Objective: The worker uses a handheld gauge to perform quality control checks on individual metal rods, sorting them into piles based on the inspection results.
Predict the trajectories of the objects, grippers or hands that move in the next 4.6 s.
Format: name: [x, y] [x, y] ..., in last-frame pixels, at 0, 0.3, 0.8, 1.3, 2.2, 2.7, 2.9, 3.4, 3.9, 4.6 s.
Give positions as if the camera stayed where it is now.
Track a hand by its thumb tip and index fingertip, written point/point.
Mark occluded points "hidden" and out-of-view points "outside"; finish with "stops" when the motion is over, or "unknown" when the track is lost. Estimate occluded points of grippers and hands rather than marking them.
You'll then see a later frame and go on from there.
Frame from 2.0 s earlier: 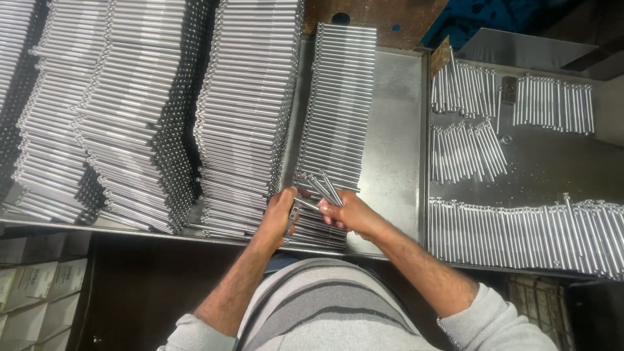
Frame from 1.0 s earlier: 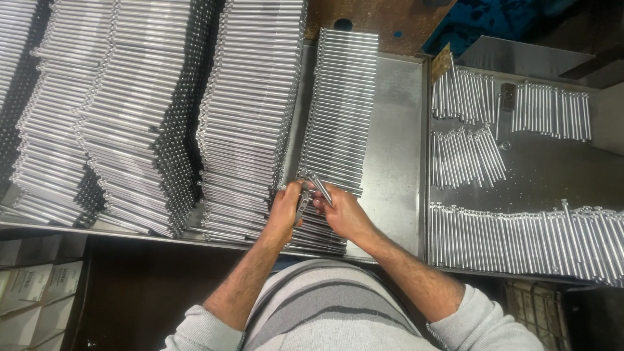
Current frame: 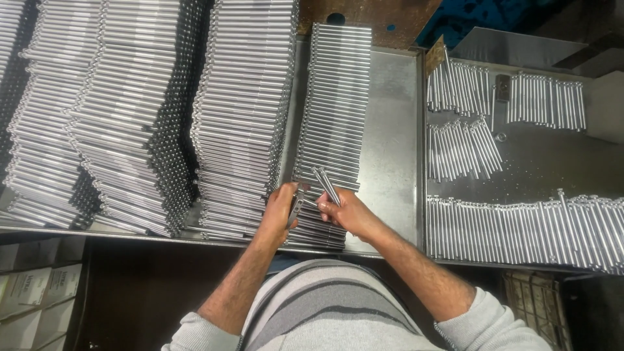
metal snap gauge: [295, 207] [280, 208] [299, 205] [293, 210] [294, 207] [298, 212] [289, 208] [293, 212] [301, 204] [300, 191]
bunch of metal rods: [327, 187] [325, 168] [312, 191] [315, 197] [306, 187] [316, 203] [320, 195] [311, 213] [317, 201] [335, 164]
left hand: [295, 180]/[303, 193] [268, 179]/[294, 191] [295, 182]/[303, 192] [289, 181]/[301, 197] [287, 177]/[302, 193] [302, 192]/[313, 197] [285, 180]/[303, 193] [296, 191]/[310, 196] [289, 173]/[316, 191] [311, 180]/[310, 170]
right hand: [320, 203]/[319, 207] [336, 180]/[332, 172] [314, 205]/[311, 212] [321, 207]/[319, 211] [322, 197]/[316, 198] [308, 206]/[316, 216] [335, 203]/[337, 213] [315, 213]/[320, 219] [326, 199]/[327, 214] [352, 177]/[337, 165]

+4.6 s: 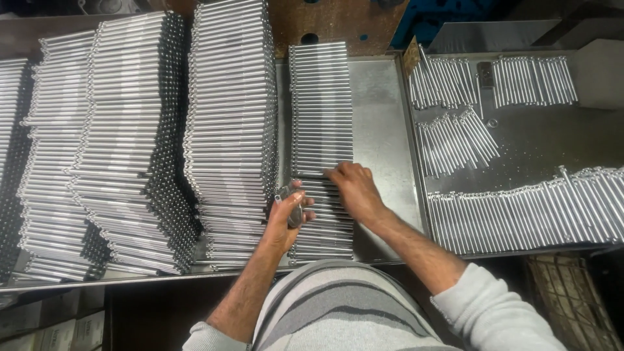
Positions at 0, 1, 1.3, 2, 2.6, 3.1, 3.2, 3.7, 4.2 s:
metal snap gauge: [293, 205] [290, 159] [283, 104] [299, 91] [303, 187] [307, 197] [305, 198] [304, 198] [348, 224]
bunch of metal rods: hidden hidden hidden hidden [439, 241] [450, 251] [459, 258] [469, 249] [442, 242]
left hand: [300, 194]/[300, 184] [308, 155]/[298, 146] [298, 96]/[287, 104] [315, 82]/[293, 84] [323, 199]/[308, 173] [325, 206]/[311, 182] [323, 208]/[309, 184] [323, 209]/[309, 183] [365, 242]/[355, 201]
right hand: [341, 184]/[325, 174] [325, 140]/[313, 123] [367, 96]/[353, 96] [370, 85]/[365, 88] [423, 215]/[419, 205] [431, 225]/[435, 223] [448, 228]/[441, 227] [459, 244]/[451, 232] [427, 238]/[417, 210]

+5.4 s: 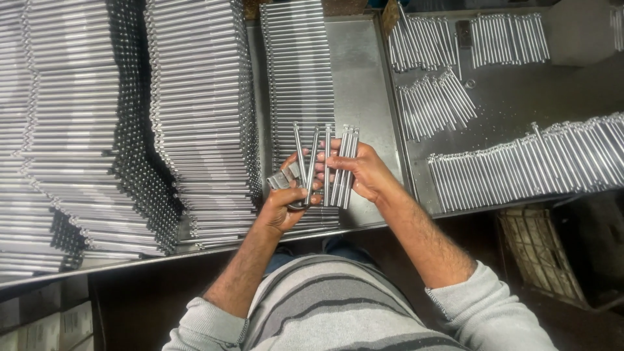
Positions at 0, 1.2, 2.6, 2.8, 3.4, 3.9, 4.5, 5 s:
metal snap gauge: [287, 181] [286, 200] [288, 170] [285, 169] [277, 225] [297, 211] [290, 225] [299, 225]
bunch of metal rods: [341, 167] [383, 249] [439, 200] [418, 176] [379, 172] [315, 190] [314, 195] [315, 182]
pair of metal rods: [306, 164] [306, 181] hidden hidden hidden hidden hidden hidden
left hand: [309, 195]/[306, 150] [307, 218]/[307, 169] [305, 177]/[286, 145] [301, 168]/[282, 143] [272, 211]/[280, 200] [289, 198]/[293, 206] [278, 201]/[294, 210] [284, 197]/[305, 205]
right hand: [325, 162]/[324, 147] [368, 240]/[361, 229] [426, 186]/[423, 191] [418, 160]/[414, 150] [359, 175]/[355, 173] [310, 208]/[313, 210] [322, 206]/[324, 206] [338, 186]/[328, 183]

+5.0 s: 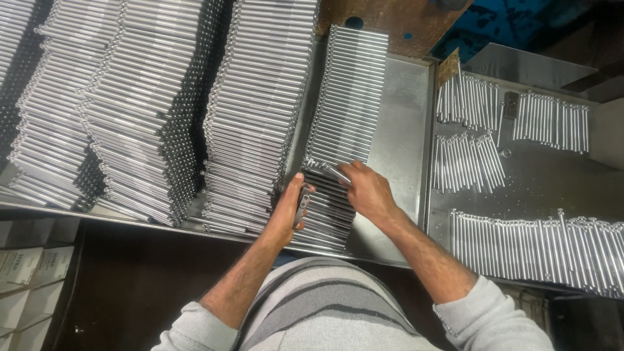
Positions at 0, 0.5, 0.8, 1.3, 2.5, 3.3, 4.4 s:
bunch of metal rods: [330, 171] [334, 174] [331, 185] [333, 181] [461, 156] [323, 180] [328, 173]
left hand: [297, 174]/[313, 191] [299, 172]/[305, 188] [294, 170]/[315, 186] [292, 159]/[317, 179] [285, 162]/[315, 183] [302, 171]/[307, 186] [310, 168]/[314, 184]
right hand: [349, 182]/[340, 177] [340, 187]/[339, 185] [326, 202]/[328, 204] [328, 197]/[328, 199] [448, 166]/[450, 168] [315, 195]/[318, 194] [322, 187]/[323, 190]

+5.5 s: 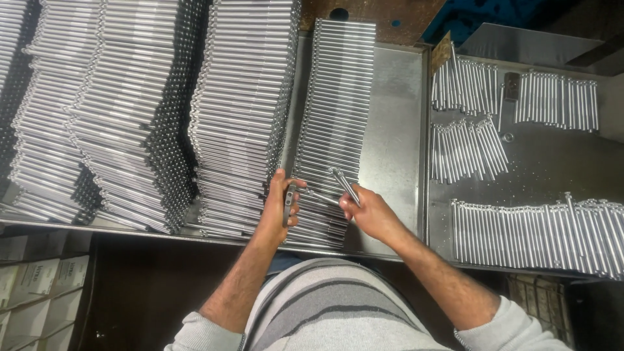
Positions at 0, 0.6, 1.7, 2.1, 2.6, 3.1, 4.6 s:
metal snap gauge: [289, 203] [301, 209] [302, 199] [299, 204] [284, 205] [307, 198] [309, 129]
bunch of metal rods: [344, 186] [331, 202] [323, 175] [328, 190] [343, 186] [313, 181] hidden
left hand: [279, 170]/[304, 185] [302, 192]/[318, 192] [299, 169]/[310, 186] [293, 169]/[316, 186] [272, 174]/[301, 188] [308, 167]/[314, 183] [333, 135]/[320, 119]
right hand: [343, 203]/[343, 206] [321, 214]/[325, 215] [333, 186]/[326, 186] [322, 203]/[318, 210] [340, 199]/[341, 204] [325, 195]/[320, 196] [339, 143]/[349, 113]

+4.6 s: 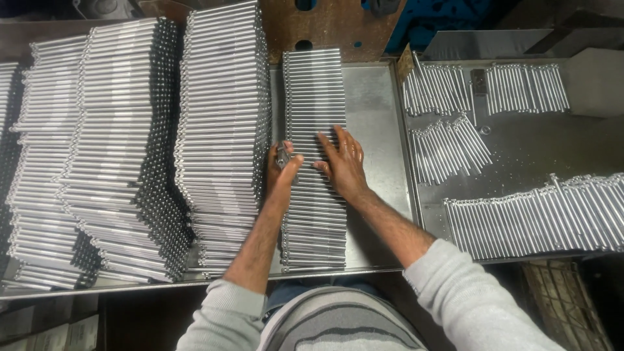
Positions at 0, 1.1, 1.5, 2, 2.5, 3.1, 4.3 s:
metal snap gauge: [283, 156] [314, 196] [287, 201] [238, 244] [285, 252] [280, 258] [281, 253]
bunch of metal rods: hidden [443, 228] [445, 233] [357, 211] [300, 230] [310, 225] [310, 234]
left hand: [305, 158]/[292, 144] [335, 203]/[318, 179] [310, 209]/[290, 186] [260, 248]/[244, 226] [278, 232]/[283, 236] [270, 232]/[286, 246] [266, 223]/[290, 232]
right hand: [315, 164]/[319, 134] [431, 234]/[450, 234] [441, 223]/[443, 212] [340, 218]/[340, 207] [301, 247]/[304, 248] [316, 244]/[316, 245] [320, 250]/[320, 246]

